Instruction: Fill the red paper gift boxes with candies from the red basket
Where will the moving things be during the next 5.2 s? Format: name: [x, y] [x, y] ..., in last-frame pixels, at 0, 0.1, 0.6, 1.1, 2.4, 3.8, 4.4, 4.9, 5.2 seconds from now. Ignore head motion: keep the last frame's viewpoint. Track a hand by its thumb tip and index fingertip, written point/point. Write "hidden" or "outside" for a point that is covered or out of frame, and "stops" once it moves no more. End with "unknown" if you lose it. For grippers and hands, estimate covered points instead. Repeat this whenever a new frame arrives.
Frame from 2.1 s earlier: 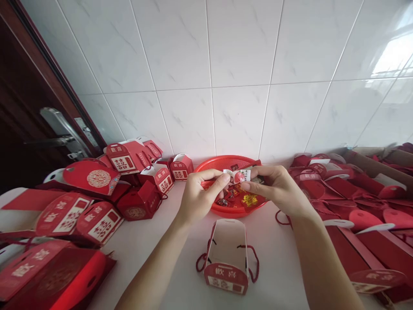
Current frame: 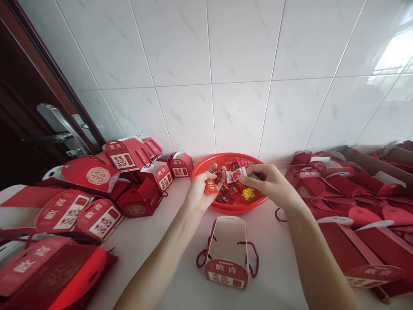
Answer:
white and red wrapped candy: [236, 175] [236, 175] [243, 174] [248, 173] [242, 170] [249, 162] [247, 164] stops
orange-red candy with gold lettering: [211, 185] [211, 186] hidden hidden hidden [224, 172] [216, 173] [214, 185] [217, 183]
small dark red wrapped candy: hidden hidden [226, 172] [234, 178] [233, 173] [239, 166] [236, 170] stops
large red snack packet with yellow characters: [248, 190] [249, 190] [257, 187] [260, 188] [251, 183] [254, 179] stops
left hand: [217, 176]/[214, 166] [218, 174]/[215, 165] [233, 173]/[227, 162] [243, 184]/[241, 166] [236, 175]/[237, 170] [223, 168]/[220, 161] [218, 159]/[215, 155] [218, 183]/[218, 163] [219, 188]/[222, 165]
right hand: [236, 178]/[249, 186] [236, 178]/[249, 186] [244, 178]/[256, 186] [248, 176]/[249, 184] [244, 172]/[246, 183] [248, 164]/[253, 175] [245, 168]/[249, 179] stops

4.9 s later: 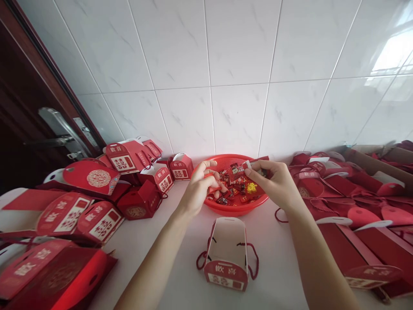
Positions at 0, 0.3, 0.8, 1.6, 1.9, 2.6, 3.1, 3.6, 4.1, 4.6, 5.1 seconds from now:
orange-red candy with gold lettering: [214, 186] [216, 184] [226, 178] [234, 179] [232, 176] [228, 175] [227, 174] [231, 171] [233, 169] [234, 169] [240, 165]
small dark red wrapped candy: [235, 171] [236, 172] [241, 171] hidden hidden hidden hidden [228, 184] [231, 184] [232, 184] [229, 181]
large red snack packet with yellow characters: [253, 182] [253, 182] [257, 181] [252, 189] [249, 191] [240, 198] [237, 198] [240, 194] [243, 194] [244, 195] [246, 191]
left hand: [217, 184]/[217, 164] [218, 189]/[221, 167] [230, 184]/[234, 181] [230, 172]/[227, 181] [227, 169]/[225, 180] [219, 170]/[222, 179] [217, 169]/[222, 175] [223, 170]/[225, 167] [226, 169]/[228, 166] [224, 169]/[227, 164] [222, 168]/[221, 165]
right hand: [245, 169]/[248, 179] [245, 169]/[249, 180] [250, 168]/[253, 178] [244, 176]/[249, 186] [240, 178]/[248, 188] [227, 188]/[241, 194] [225, 189]/[240, 194] [232, 172]/[254, 187] [234, 172]/[258, 186] [238, 170]/[257, 186] [244, 169]/[247, 183]

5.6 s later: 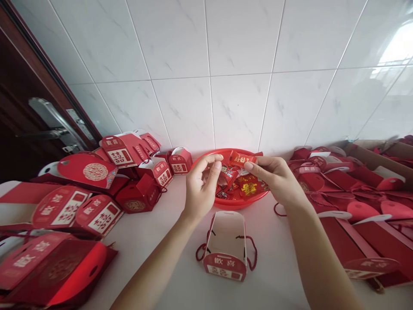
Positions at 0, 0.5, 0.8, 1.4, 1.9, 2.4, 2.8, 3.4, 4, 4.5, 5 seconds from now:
open red paper gift box: [226, 247] [226, 247] [226, 247] [226, 247] [226, 247] [226, 247] [226, 247] [226, 247] [229, 234] stops
white and red wrapped candy: [245, 171] [247, 171] [247, 170] [247, 171] [239, 185] [236, 188] [231, 180] [226, 233] [222, 235] stops
orange-red candy with gold lettering: [242, 159] [245, 159] [247, 158] [256, 157] [247, 168] [244, 172] [241, 167] [244, 164] [243, 165] [237, 173] [235, 180]
small dark red wrapped candy: [227, 174] [230, 173] [233, 173] [234, 184] [219, 236] [234, 236] stops
large red snack packet with yellow characters: [250, 183] [254, 182] [255, 181] [264, 180] [260, 189] [258, 192] [253, 189] [255, 187] [255, 189] [252, 193] [249, 196]
left hand: [223, 161]/[223, 161] [228, 162]/[225, 160] [228, 171]/[229, 169] [222, 184]/[229, 193] [211, 227]/[224, 246] [232, 198]/[237, 200] [233, 179]/[233, 180] [230, 219]/[231, 228] [216, 205]/[227, 214] [223, 173]/[232, 170] [231, 180]/[234, 178]
right hand: [247, 162]/[251, 179] [247, 165]/[254, 177] [249, 164]/[257, 177] [257, 163]/[262, 176] [250, 174]/[265, 188] [246, 178]/[258, 190] [244, 174]/[261, 188] [247, 169]/[262, 187] [245, 171]/[265, 187] [240, 180]/[261, 189] [235, 186]/[238, 193]

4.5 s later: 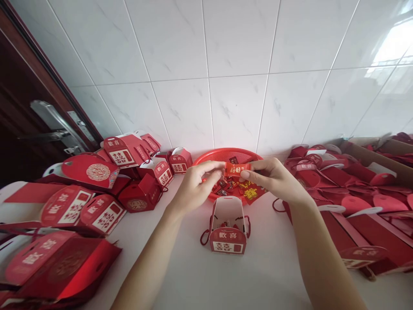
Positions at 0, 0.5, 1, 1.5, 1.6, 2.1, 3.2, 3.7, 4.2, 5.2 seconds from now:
large red snack packet with yellow characters: [250, 189] [247, 191] [245, 186] [245, 183] [245, 183] [248, 180] stops
left hand: [223, 171]/[231, 168] [231, 176]/[233, 175] [236, 180]/[233, 173] [234, 177]/[229, 172] [234, 177]/[230, 173] [235, 177]/[230, 172] [236, 177]/[230, 170] [236, 176]/[230, 169] [232, 171]/[233, 167] [232, 168]/[231, 169]
right hand: [239, 176]/[259, 185] [234, 181]/[237, 189] [236, 179]/[241, 191] [237, 179]/[235, 185] [237, 179]/[235, 181] [239, 178]/[237, 174] [236, 180]/[235, 172] [236, 179]/[235, 171] [239, 174]/[238, 169] [241, 170]/[240, 166]

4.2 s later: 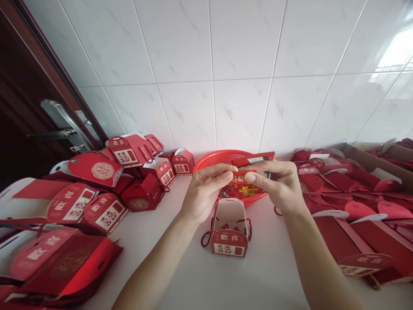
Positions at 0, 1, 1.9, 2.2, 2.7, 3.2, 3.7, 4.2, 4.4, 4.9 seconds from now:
right hand: [243, 176]/[242, 171] [245, 172]/[244, 168] [239, 175]/[238, 170] [238, 177]/[237, 171] [239, 176]/[239, 171] [240, 176]/[240, 170] [241, 173]/[240, 169] [243, 169]/[242, 170] [243, 167]/[242, 170] [243, 163]/[243, 175]

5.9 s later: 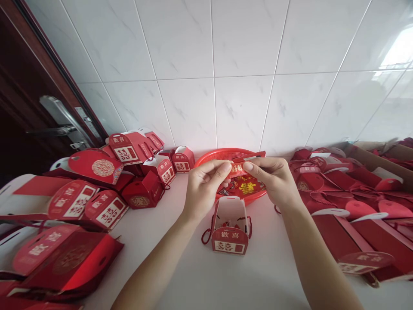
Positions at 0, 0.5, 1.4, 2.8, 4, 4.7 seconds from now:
orange-red candy with gold lettering: [237, 168] [239, 163] [239, 162] [239, 165] [233, 217] [232, 223]
large red snack packet with yellow characters: [247, 181] [250, 178] [249, 179] [252, 178] [254, 174] [246, 170]
left hand: [234, 163]/[235, 167] [238, 165]/[234, 183] [232, 165]/[233, 159] [238, 170]/[233, 155] [236, 212]/[237, 214] [238, 189]/[248, 188]
right hand: [242, 165]/[250, 180] [246, 159]/[252, 177] [250, 158]/[253, 179] [246, 166]/[249, 174] [251, 162]/[246, 162] [250, 162]/[252, 131]

